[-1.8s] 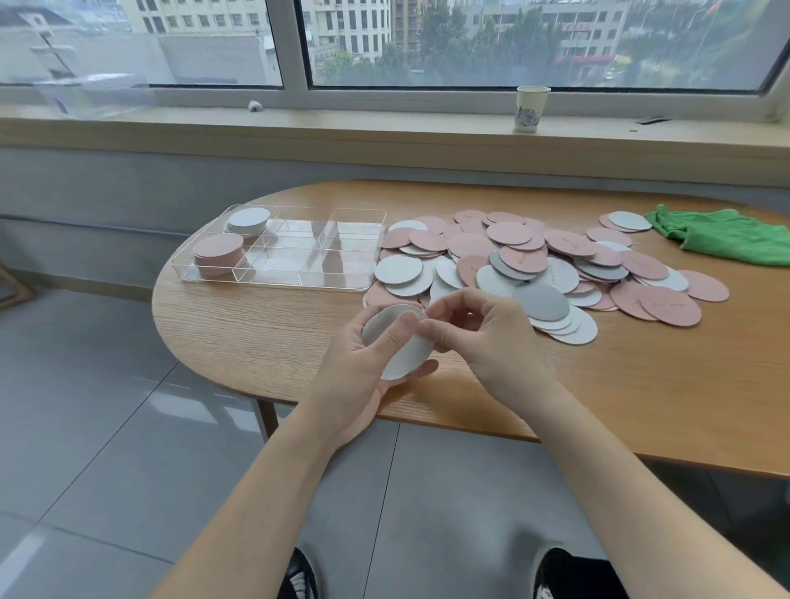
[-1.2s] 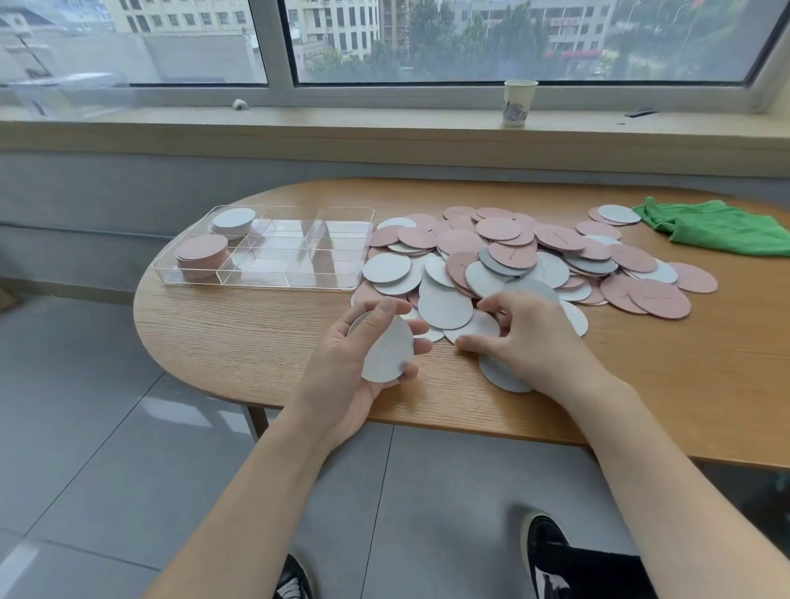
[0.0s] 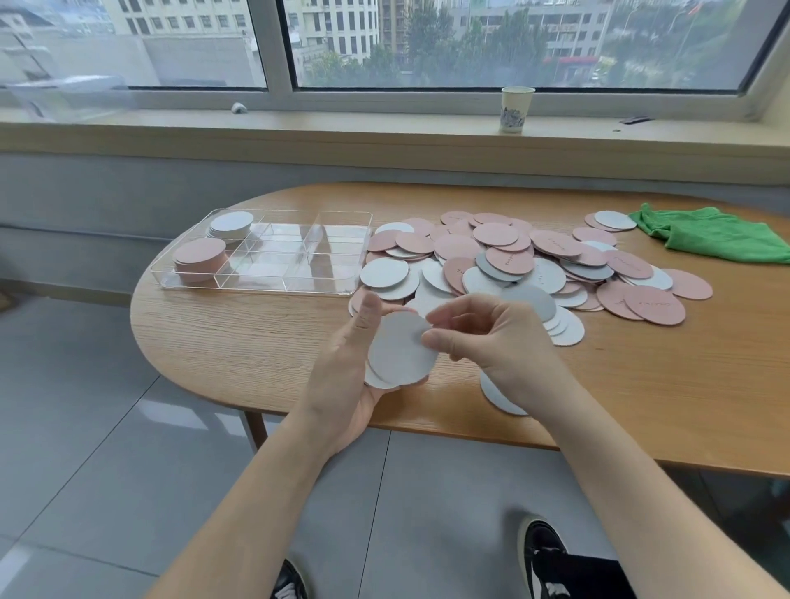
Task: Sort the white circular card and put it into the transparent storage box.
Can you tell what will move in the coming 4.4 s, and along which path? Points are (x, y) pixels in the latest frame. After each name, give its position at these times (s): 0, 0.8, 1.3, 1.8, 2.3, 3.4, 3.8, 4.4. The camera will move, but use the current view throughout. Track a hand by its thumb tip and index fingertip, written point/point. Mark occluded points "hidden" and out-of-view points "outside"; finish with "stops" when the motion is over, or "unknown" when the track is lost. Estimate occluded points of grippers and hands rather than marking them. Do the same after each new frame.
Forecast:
stack of white round cards: (388, 357) (373, 350) (360, 343) (365, 344) (359, 347) (338, 340) (369, 343) (431, 344)
white round card: (433, 313) (429, 315) (429, 293) (375, 347) hidden hidden hidden hidden
white round card: hidden hidden (419, 327) (420, 325) (420, 324) (414, 326) (396, 336) hidden
left hand: (375, 297)/(417, 317) (400, 321)/(395, 316) (395, 317)/(383, 304) (380, 313)/(381, 299) (388, 319)/(387, 313) (363, 308)/(358, 301) (398, 317)/(395, 300) (459, 322)/(460, 306)
right hand: (424, 341)/(432, 326) (409, 334)/(444, 289) (455, 286)/(458, 275) (399, 329)/(409, 314) (400, 327)/(441, 309) (414, 340)/(429, 316) (408, 352)/(427, 316) (531, 317)/(545, 302)

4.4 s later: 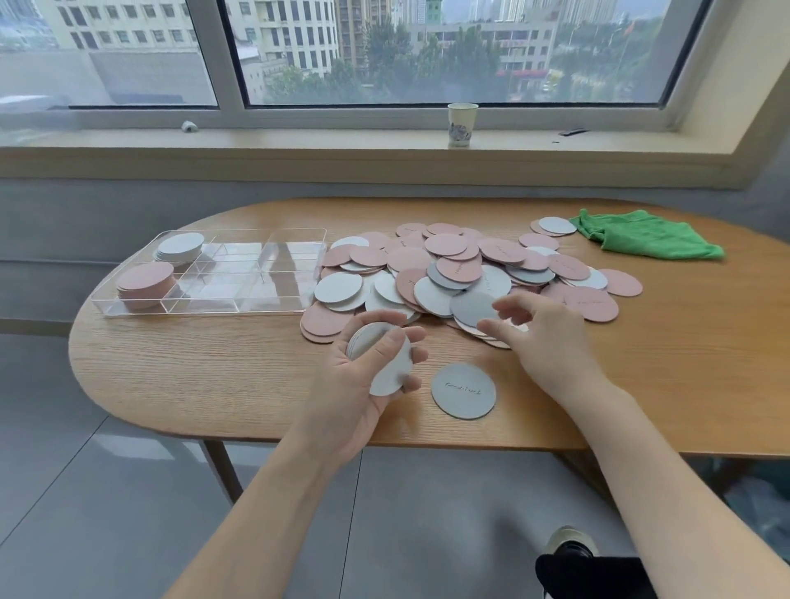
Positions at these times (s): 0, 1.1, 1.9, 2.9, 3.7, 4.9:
stack of white round cards: (379, 357) (412, 355) (402, 356) (406, 355) (406, 355) (391, 359)
grey-white round card: (475, 309) (536, 283) hidden hidden hidden hidden
grey-white round card: hidden (477, 333) (469, 334) (436, 361) stops
white round card: hidden (495, 328) hidden (478, 329) (486, 324) hidden
left hand: (404, 334)/(405, 318) (452, 328)/(438, 321) (419, 328)/(423, 318) (425, 328)/(428, 320) (424, 327)/(428, 319) (414, 315)/(410, 322)
right hand: (478, 324)/(491, 308) (545, 297)/(557, 290) (473, 328)/(486, 313) (465, 343)/(486, 303) (480, 319)/(506, 310) (455, 313)/(462, 303)

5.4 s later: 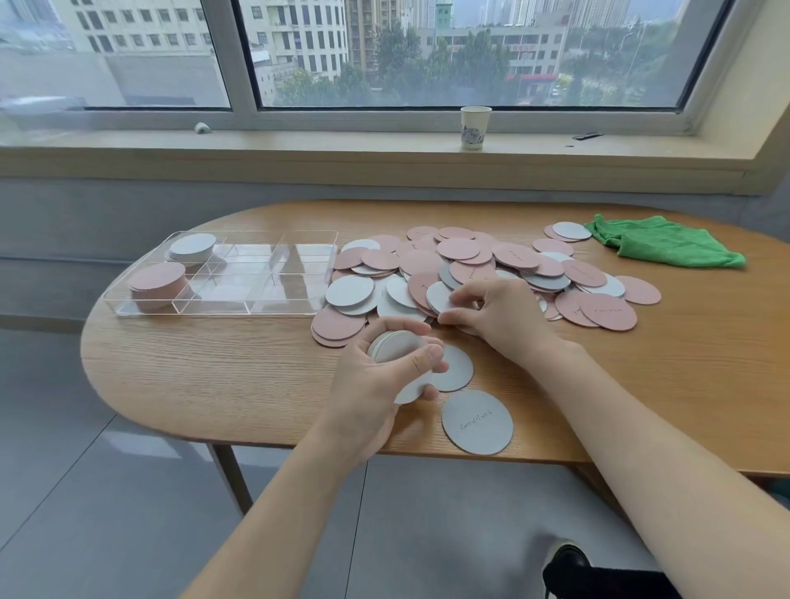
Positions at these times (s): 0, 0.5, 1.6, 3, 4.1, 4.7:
stack of white round cards: (400, 364) (391, 355) (387, 354) (312, 357) (295, 359) (295, 357)
white round card: hidden hidden hidden (393, 298) (362, 284) (302, 356)
left hand: (445, 350)/(431, 334) (432, 323)/(412, 316) (407, 314)/(402, 312) (350, 342)/(340, 315) (336, 344)/(327, 318) (319, 340)/(318, 314)
right hand: (438, 319)/(451, 305) (470, 287)/(466, 286) (455, 301)/(457, 298) (380, 306)/(386, 296) (365, 266)/(370, 263) (315, 318)/(328, 319)

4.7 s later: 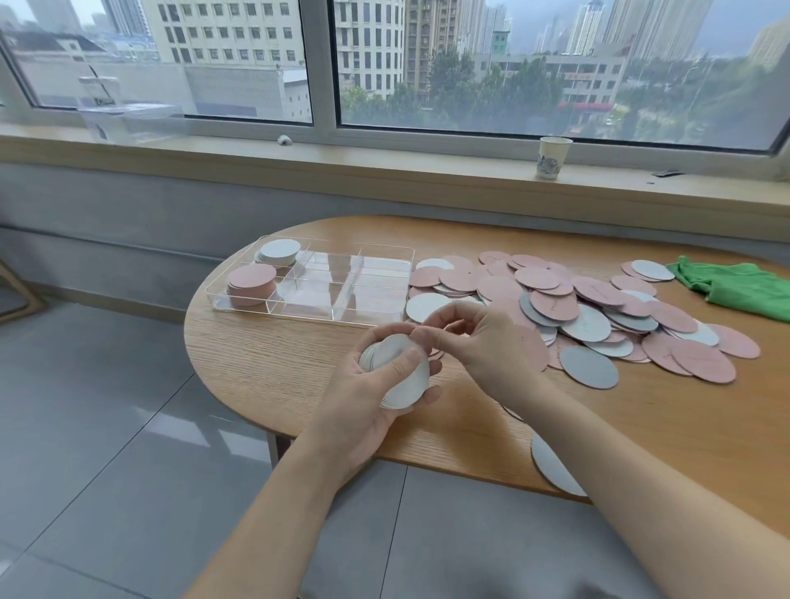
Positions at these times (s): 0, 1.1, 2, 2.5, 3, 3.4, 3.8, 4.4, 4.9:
stack of white round cards: (396, 371) (396, 371) (421, 377) (404, 368) (408, 374) (405, 373) (404, 374) (407, 373) (413, 372)
white round card: (427, 308) (430, 307) (439, 373) hidden hidden hidden hidden hidden hidden
white round card: hidden hidden hidden hidden (459, 321) (470, 322) (482, 324) (500, 326) (500, 321)
left hand: (423, 357)/(420, 332) (437, 365)/(426, 333) (460, 362)/(437, 330) (430, 361)/(423, 319) (443, 365)/(430, 336) (450, 360)/(434, 333) (453, 361)/(433, 334) (456, 362)/(436, 332) (460, 366)/(441, 334)
right hand: (415, 334)/(426, 336) (421, 317)/(439, 286) (435, 365)/(461, 357) (467, 343)/(470, 336) (435, 330)/(452, 300) (423, 337)/(444, 292) (424, 338)/(446, 294) (476, 364)/(477, 309) (500, 338)/(504, 325)

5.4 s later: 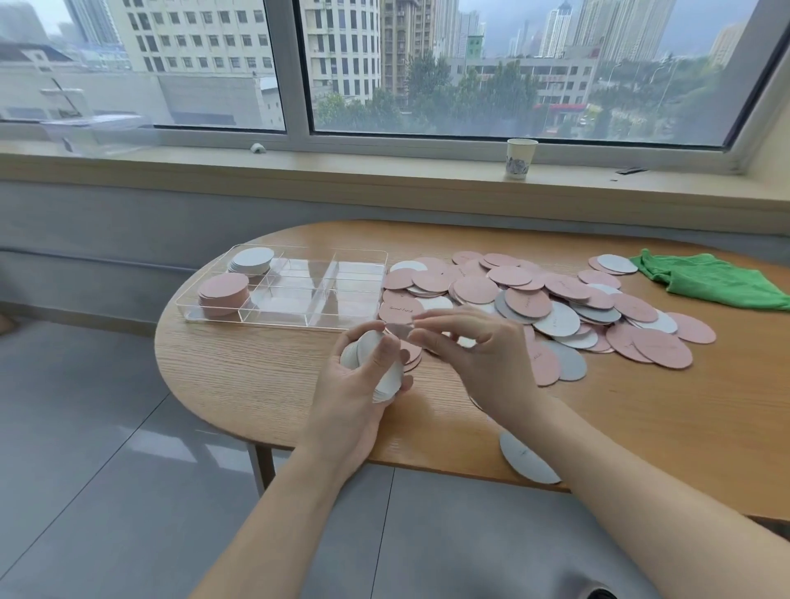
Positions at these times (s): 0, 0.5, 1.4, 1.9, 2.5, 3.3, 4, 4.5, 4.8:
stack of white round cards: (373, 366) (376, 371) (383, 370) (389, 372) (377, 380) (330, 319) (298, 287) (312, 249) (304, 253)
white round card: (405, 326) (385, 366) hidden hidden hidden hidden hidden hidden hidden
white round card: hidden hidden (453, 336) (398, 372) hidden hidden hidden hidden hidden
left hand: (405, 334)/(388, 320) (383, 332)/(385, 328) (422, 353)/(406, 330) (429, 357)/(410, 331) (401, 380)/(395, 319) (319, 316)/(310, 312) (277, 277)/(278, 281) (293, 300)/(278, 287) (293, 299)/(278, 287)
right hand: (419, 335)/(420, 328) (412, 361)/(409, 355) (453, 326)/(458, 312) (406, 355)/(415, 346) (384, 360)/(376, 360) (321, 357)/(316, 279) (285, 317)/(288, 267) (299, 267)/(307, 242) (296, 269)/(300, 244)

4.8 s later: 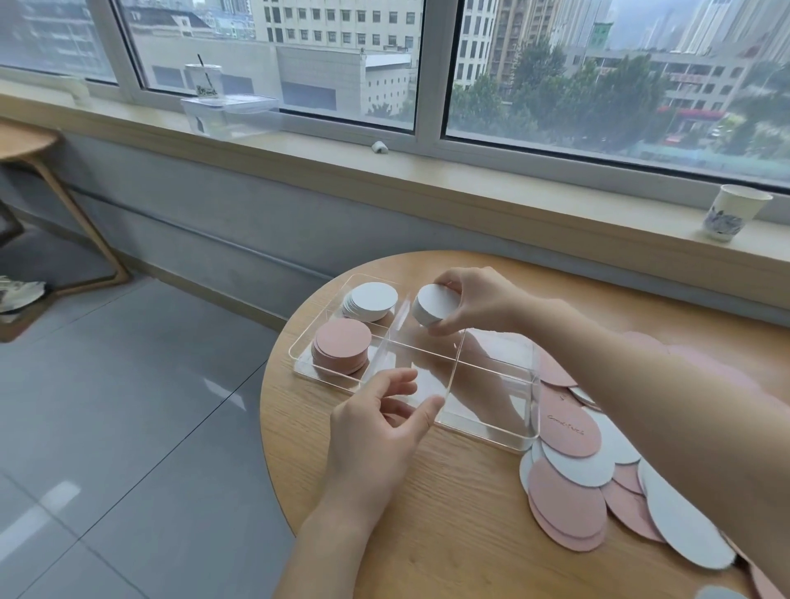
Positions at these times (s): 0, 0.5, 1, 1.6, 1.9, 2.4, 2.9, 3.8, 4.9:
stack of white round cards: (436, 305) (430, 316) stops
white round card: hidden hidden hidden hidden (720, 546) (693, 519) (691, 517) outside (646, 590)
white round card: hidden hidden hidden hidden hidden hidden hidden (761, 559) (712, 537)
left hand: (440, 399)/(419, 373) (443, 403)/(421, 373) (446, 406)/(424, 381) (515, 492)/(495, 443) outside/(630, 548) outside/(681, 575) outside/(666, 565) (699, 584)/(689, 506) (674, 582)/(698, 555)
right hand: (429, 331)/(433, 293) (425, 341)/(425, 298) (433, 337)/(431, 289) (576, 438)/(572, 400) outside/(722, 562) (694, 550)/(698, 495) (675, 537)/(683, 479) outside (700, 515)/(711, 469)

